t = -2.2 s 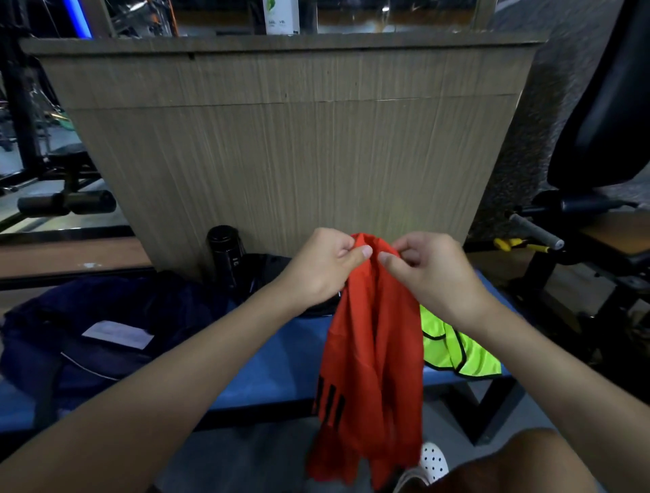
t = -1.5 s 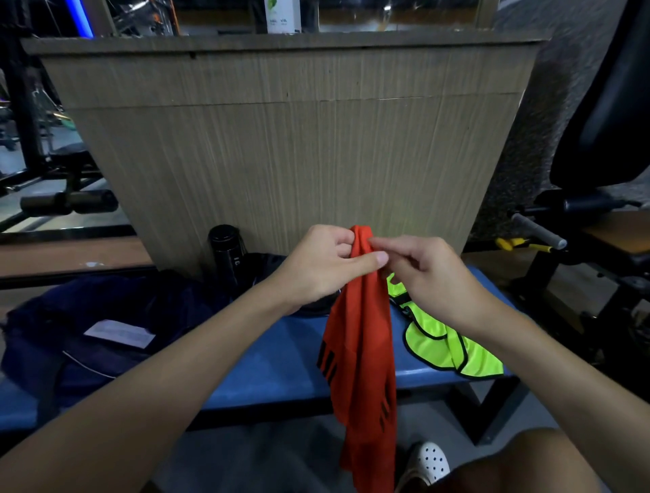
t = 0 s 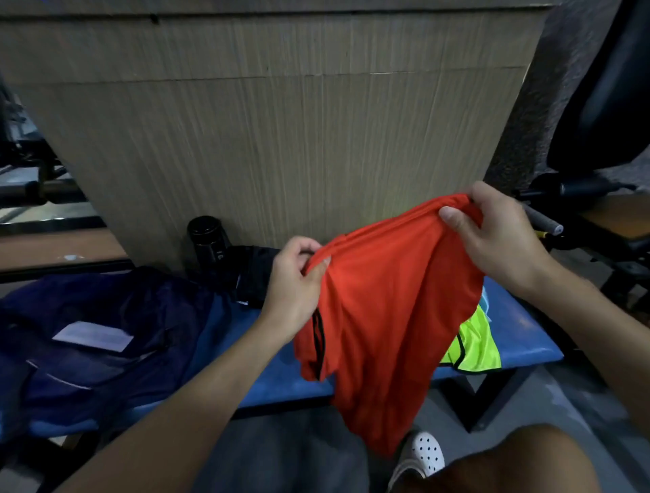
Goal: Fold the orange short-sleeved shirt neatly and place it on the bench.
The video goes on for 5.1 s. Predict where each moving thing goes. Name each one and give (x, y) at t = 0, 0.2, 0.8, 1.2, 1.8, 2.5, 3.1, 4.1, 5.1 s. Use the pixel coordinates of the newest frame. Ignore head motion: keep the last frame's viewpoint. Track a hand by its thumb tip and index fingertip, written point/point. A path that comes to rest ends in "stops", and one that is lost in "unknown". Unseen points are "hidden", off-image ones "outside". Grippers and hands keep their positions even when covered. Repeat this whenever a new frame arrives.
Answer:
orange short-sleeved shirt: (391, 305) (374, 284) (401, 293) (400, 305) (390, 299) (370, 315) (349, 317) (363, 312) (362, 325)
left hand: (326, 259)/(323, 257) (344, 193)/(341, 186) (430, 219)/(432, 211) (439, 261)/(435, 263) (331, 342)/(324, 332) (268, 347)/(244, 333) (265, 347)/(265, 332) (264, 352)/(260, 360) (271, 358)/(271, 331)
right hand: (441, 207)/(459, 218) (456, 198)/(466, 210) (487, 235)/(501, 235) (455, 264)/(453, 263) (364, 325)/(357, 313) (315, 356)/(313, 337) (285, 335)/(282, 333) (324, 346)/(321, 336) (325, 369)/(323, 345)

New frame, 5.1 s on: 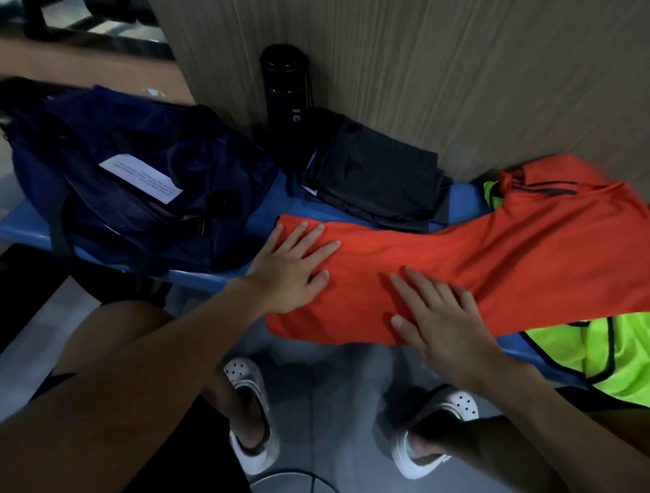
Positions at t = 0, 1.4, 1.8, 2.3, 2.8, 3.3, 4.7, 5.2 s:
orange short-sleeved shirt: (467, 274) (470, 278) (481, 290) (504, 287) (513, 293) (514, 284) (506, 278) (497, 298)
left hand: (328, 272)/(334, 237) (367, 284)/(372, 249) (559, 231)/(555, 209) (643, 205)/(639, 200) (636, 221)/outside (647, 175)/outside (584, 222)/(581, 218) (543, 284)/(559, 255)
right hand: (395, 313)/(398, 279) (458, 305)/(478, 287) (614, 259)/(634, 247) outside outside outside outside (641, 276)/outside

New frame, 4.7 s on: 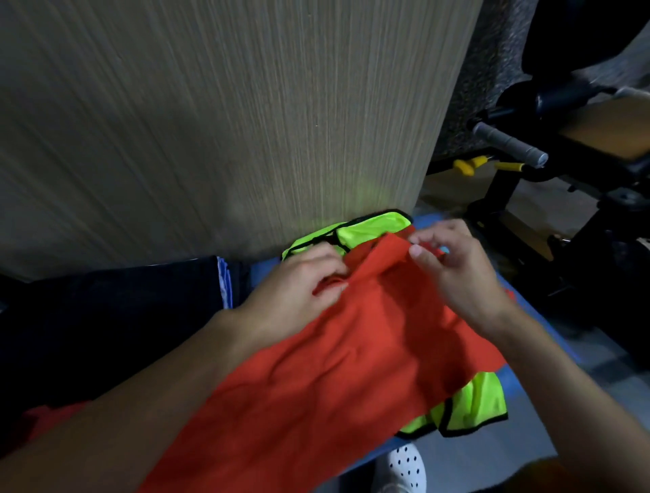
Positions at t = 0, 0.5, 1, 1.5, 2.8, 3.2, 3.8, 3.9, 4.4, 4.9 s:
orange short-sleeved shirt: (310, 381) (320, 399) (321, 403) (323, 410) (313, 422) (314, 410) (333, 385) (334, 385) (288, 420) (226, 455)
left hand: (346, 284)/(344, 280) (355, 354)/(354, 315) (349, 333)/(347, 328) (355, 356)/(360, 349) (348, 351)/(354, 344) (380, 331)/(379, 324) (442, 267)/(445, 251) (439, 266)/(437, 261) (362, 279)/(367, 273) (290, 326)/(294, 299)
right hand: (409, 249)/(404, 245) (420, 300)/(432, 276) (428, 336)/(417, 305) (429, 323)/(440, 319) (437, 324)/(445, 302) (473, 328)/(488, 295) (487, 331)/(492, 332) (486, 332)/(485, 322) (468, 342)/(496, 334) (315, 463)/(306, 390)

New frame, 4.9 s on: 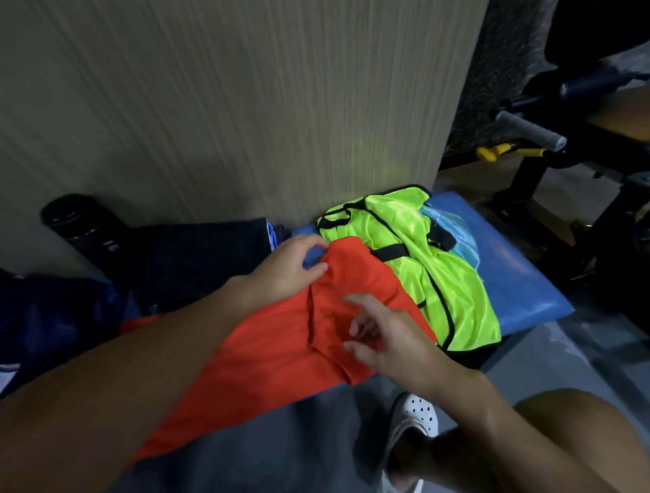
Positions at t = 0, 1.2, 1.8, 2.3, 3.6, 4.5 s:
orange short-sleeved shirt: (279, 346) (256, 338) (256, 348) (248, 359) (262, 358) (300, 352)
left hand: (325, 266)/(328, 248) (352, 306)/(353, 267) (181, 401)/(183, 379) (126, 438)/(124, 461) (223, 393)/(221, 384) (326, 283)/(355, 261)
right hand: (344, 347)/(338, 299) (370, 325)/(375, 284) (263, 315)/(251, 287) (129, 360)/(124, 330) (245, 294)/(230, 299) (368, 321)/(381, 298)

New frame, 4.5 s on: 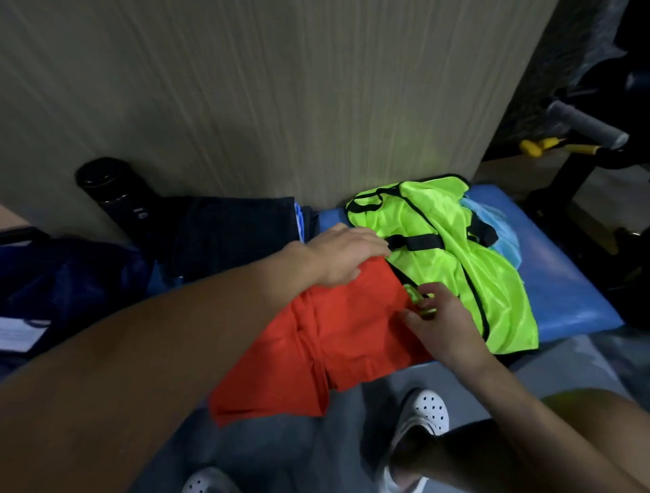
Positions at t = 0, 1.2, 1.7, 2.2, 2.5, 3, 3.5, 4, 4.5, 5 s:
orange short-sleeved shirt: (325, 335) (361, 284) (352, 298) (356, 317) (340, 328) (337, 326) (340, 333) (338, 334) (317, 323) (314, 325)
left hand: (358, 268)/(390, 248) (293, 277)/(316, 266) (285, 301)/(314, 278) (308, 365)/(311, 351) (314, 299)/(309, 267) (325, 325)/(298, 282) (297, 286)/(301, 270) (300, 302)/(284, 298) (278, 310)/(246, 271) (269, 325)/(250, 272)
right hand: (400, 312)/(415, 290) (360, 346)/(347, 336) (391, 307)/(415, 285) (403, 286)/(399, 258) (363, 288)/(372, 268) (352, 312)/(376, 284) (372, 284)/(372, 268) (373, 287)/(386, 283) (345, 303)/(375, 247) (351, 293)/(362, 235)

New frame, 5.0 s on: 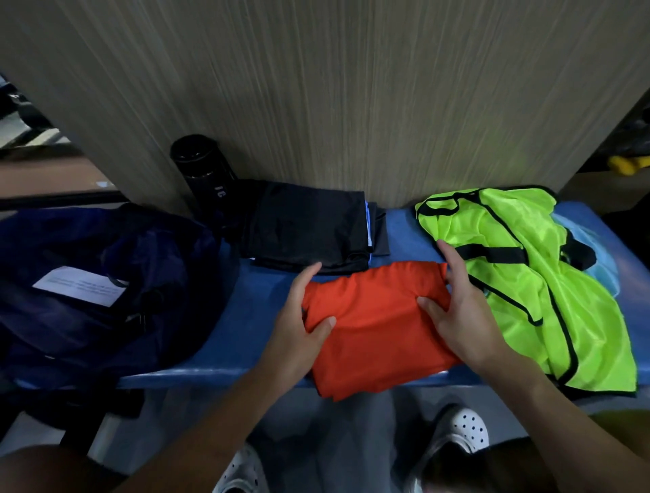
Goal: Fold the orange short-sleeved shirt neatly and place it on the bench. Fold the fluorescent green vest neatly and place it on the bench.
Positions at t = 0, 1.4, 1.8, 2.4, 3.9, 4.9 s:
orange short-sleeved shirt: (378, 325) (279, 205) (295, 218) stops
fluorescent green vest: (526, 276) (526, 276) (497, 274) (496, 278) (473, 281) (494, 298)
left hand: (331, 319)/(321, 264) (339, 201)/(337, 189) (460, 258)/(458, 233) (467, 254)/(470, 246) (461, 206)/(430, 195) (421, 251)/(438, 237)
right hand: (417, 298)/(439, 239) (376, 220)/(384, 211) (504, 278)/(510, 256) (531, 273)/(533, 276) (508, 276)/(506, 285) (457, 210)/(456, 182)

